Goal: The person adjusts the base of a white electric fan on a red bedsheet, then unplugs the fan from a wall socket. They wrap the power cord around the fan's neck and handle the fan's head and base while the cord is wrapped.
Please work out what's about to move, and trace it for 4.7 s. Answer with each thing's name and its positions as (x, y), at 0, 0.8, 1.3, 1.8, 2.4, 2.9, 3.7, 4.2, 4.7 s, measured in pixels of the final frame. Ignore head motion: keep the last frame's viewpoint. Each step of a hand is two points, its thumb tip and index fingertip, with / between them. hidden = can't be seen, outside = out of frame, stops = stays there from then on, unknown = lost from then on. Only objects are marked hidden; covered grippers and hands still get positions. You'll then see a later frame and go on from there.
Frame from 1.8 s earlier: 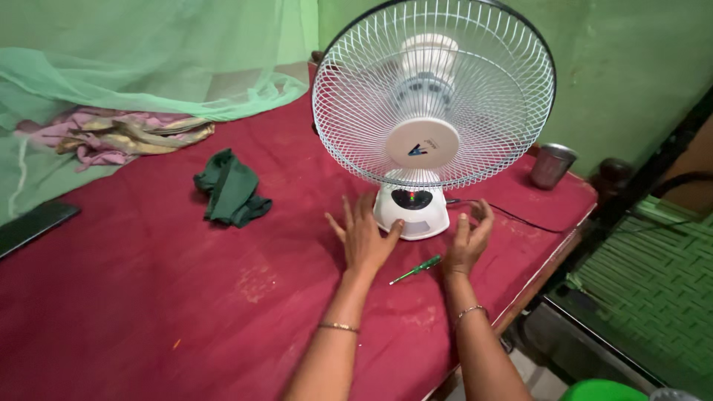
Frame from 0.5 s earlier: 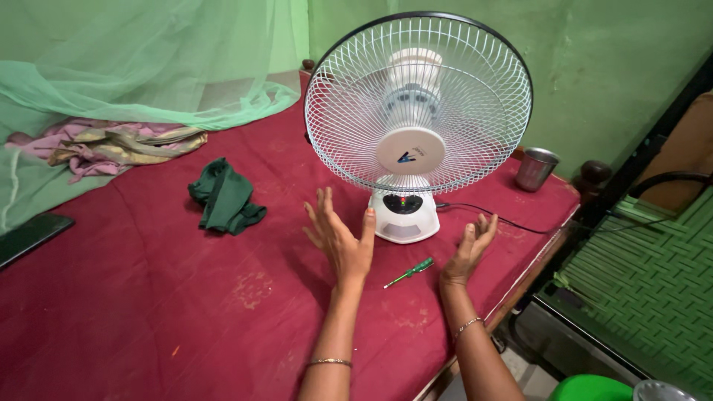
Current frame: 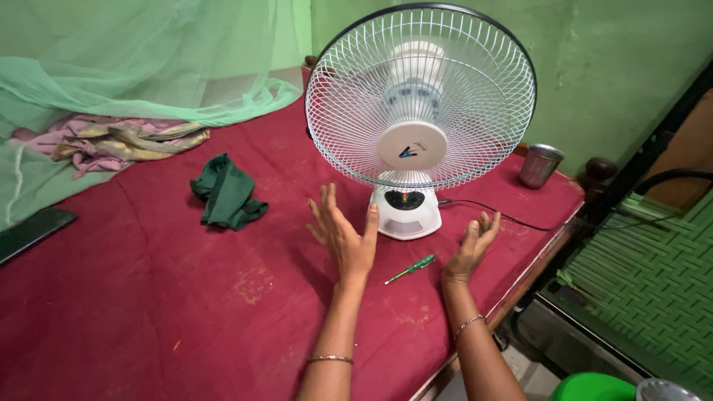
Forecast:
green screwdriver: (412, 268) (412, 268) (412, 268) (405, 269) (409, 190) (389, 220) (427, 244) (423, 247) (379, 266)
left hand: (376, 208)/(330, 186) (378, 210)/(333, 186) (374, 215)/(378, 237) (328, 208)/(342, 210) (330, 207)/(344, 205) (376, 207)/(379, 202) (370, 204)/(369, 202) (394, 233)/(377, 218) (390, 221)/(365, 200)
right hand: (475, 223)/(498, 213) (469, 222)/(496, 211) (406, 242)/(413, 253) (416, 272)/(414, 264) (421, 212)/(423, 200) (394, 242)/(396, 231) (428, 244)/(427, 239) (425, 241)/(424, 241) (406, 244)/(411, 242)

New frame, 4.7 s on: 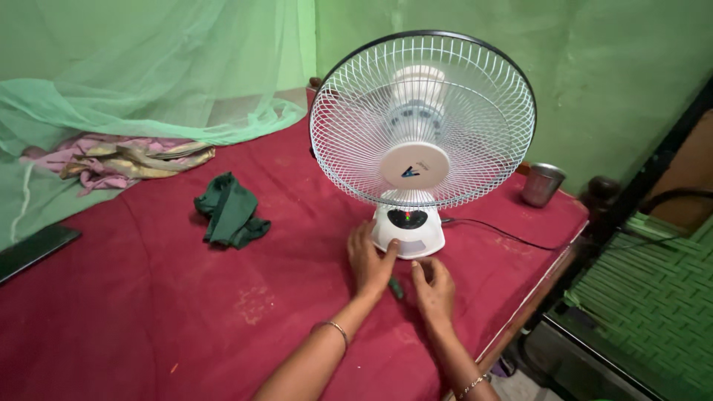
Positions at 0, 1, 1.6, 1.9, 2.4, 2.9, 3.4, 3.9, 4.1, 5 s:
left hand: (397, 240)/(372, 219) (415, 249)/(396, 213) (411, 253)/(395, 216) (408, 257)/(382, 215) (400, 252)/(365, 214) (401, 247)/(366, 209) (398, 241)/(358, 205) stops
right hand: (414, 264)/(419, 262) (422, 259)/(434, 248) (430, 257)/(441, 247) (431, 259)/(445, 246) (430, 258)/(447, 244) (407, 240)/(424, 220) (395, 240)/(420, 217) (396, 239)/(418, 219) (398, 242)/(423, 216) (404, 235)/(421, 217)

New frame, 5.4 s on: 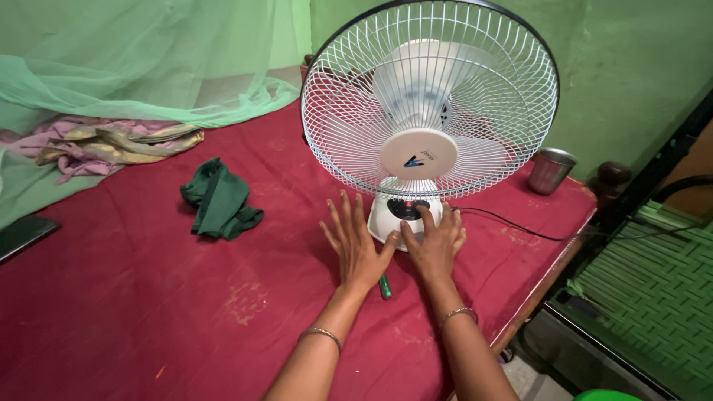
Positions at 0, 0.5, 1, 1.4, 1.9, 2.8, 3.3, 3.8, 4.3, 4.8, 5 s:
right hand: (402, 227)/(421, 208) (406, 224)/(431, 206) (404, 226)/(415, 211) (419, 225)/(427, 208) (432, 229)/(438, 216) (402, 228)/(418, 207) (404, 226)/(420, 205) (415, 210)/(437, 208) stops

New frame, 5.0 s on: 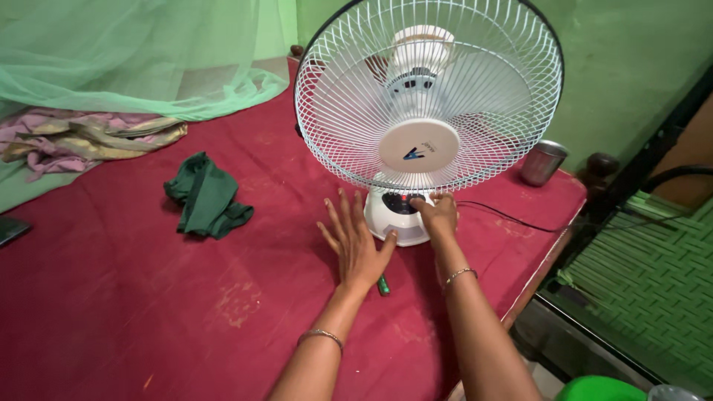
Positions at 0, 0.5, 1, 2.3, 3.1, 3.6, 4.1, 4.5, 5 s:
left hand: (397, 232)/(355, 192) (396, 231)/(355, 192) (396, 231)/(352, 193) (409, 249)/(399, 210) (409, 247)/(403, 205) (412, 245)/(400, 205) (414, 243)/(401, 206) (412, 244)/(398, 206) (389, 234)/(367, 194)
right hand: (412, 201)/(435, 196) (413, 199)/(434, 196) (465, 219)/(494, 214) (435, 242)/(427, 269) (425, 236)/(427, 254) (429, 235)/(431, 259) (432, 237)/(428, 261) (430, 236)/(425, 262) (458, 235)/(455, 233)

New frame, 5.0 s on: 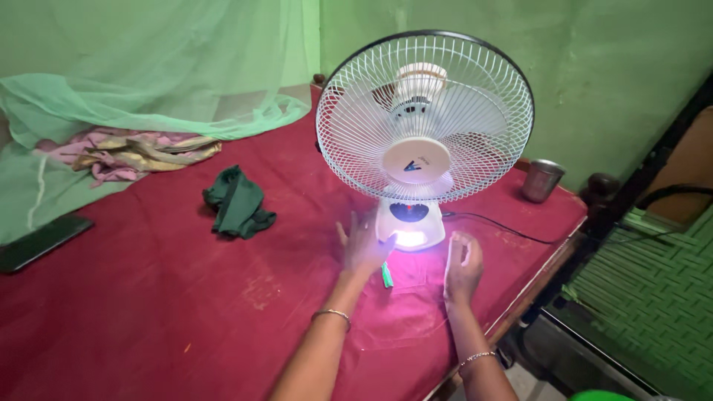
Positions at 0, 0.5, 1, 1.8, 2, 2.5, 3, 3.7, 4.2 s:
left hand: (396, 237)/(378, 202) (378, 217)/(343, 187) (380, 213)/(340, 185) (388, 218)/(347, 186) (390, 218)/(347, 187) (401, 230)/(357, 199) (412, 245)/(385, 210) (413, 248)/(388, 214) (411, 250)/(392, 220)
right hand: (457, 238)/(455, 237) (457, 237)/(483, 227) (456, 237)/(484, 228) (425, 233)/(466, 221) (424, 232)/(465, 221) (412, 239)/(447, 216) (408, 251)/(423, 224) stops

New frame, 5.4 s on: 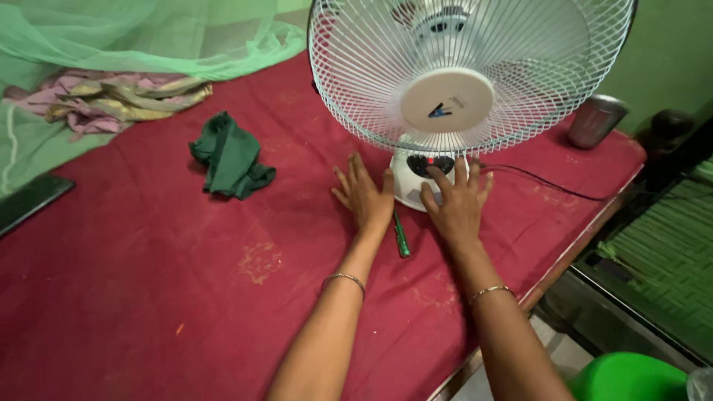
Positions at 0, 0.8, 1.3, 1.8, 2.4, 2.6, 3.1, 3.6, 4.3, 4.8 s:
green screwdriver: (400, 234) (400, 234) (400, 234) (383, 211) (430, 147) (535, 109) (406, 133) (362, 215) (374, 224) (374, 224)
left hand: (391, 172)/(353, 153) (388, 170)/(344, 150) (374, 161)/(348, 148) (331, 130)/(331, 125) (379, 155)/(390, 151) (354, 103)/(362, 100) (323, 79)/(320, 55) (328, 87)/(331, 65) (583, 185)/(598, 163) (620, 239)/(637, 197)
right hand: (424, 187)/(431, 168) (524, 180)/(553, 174) (423, 232)/(432, 233) (404, 219)/(414, 213) (496, 149)/(490, 145) (576, 154)/(588, 147) (426, 163)/(443, 157) (380, 209)/(389, 203) (557, 229)/(580, 213) (649, 259)/(669, 242)

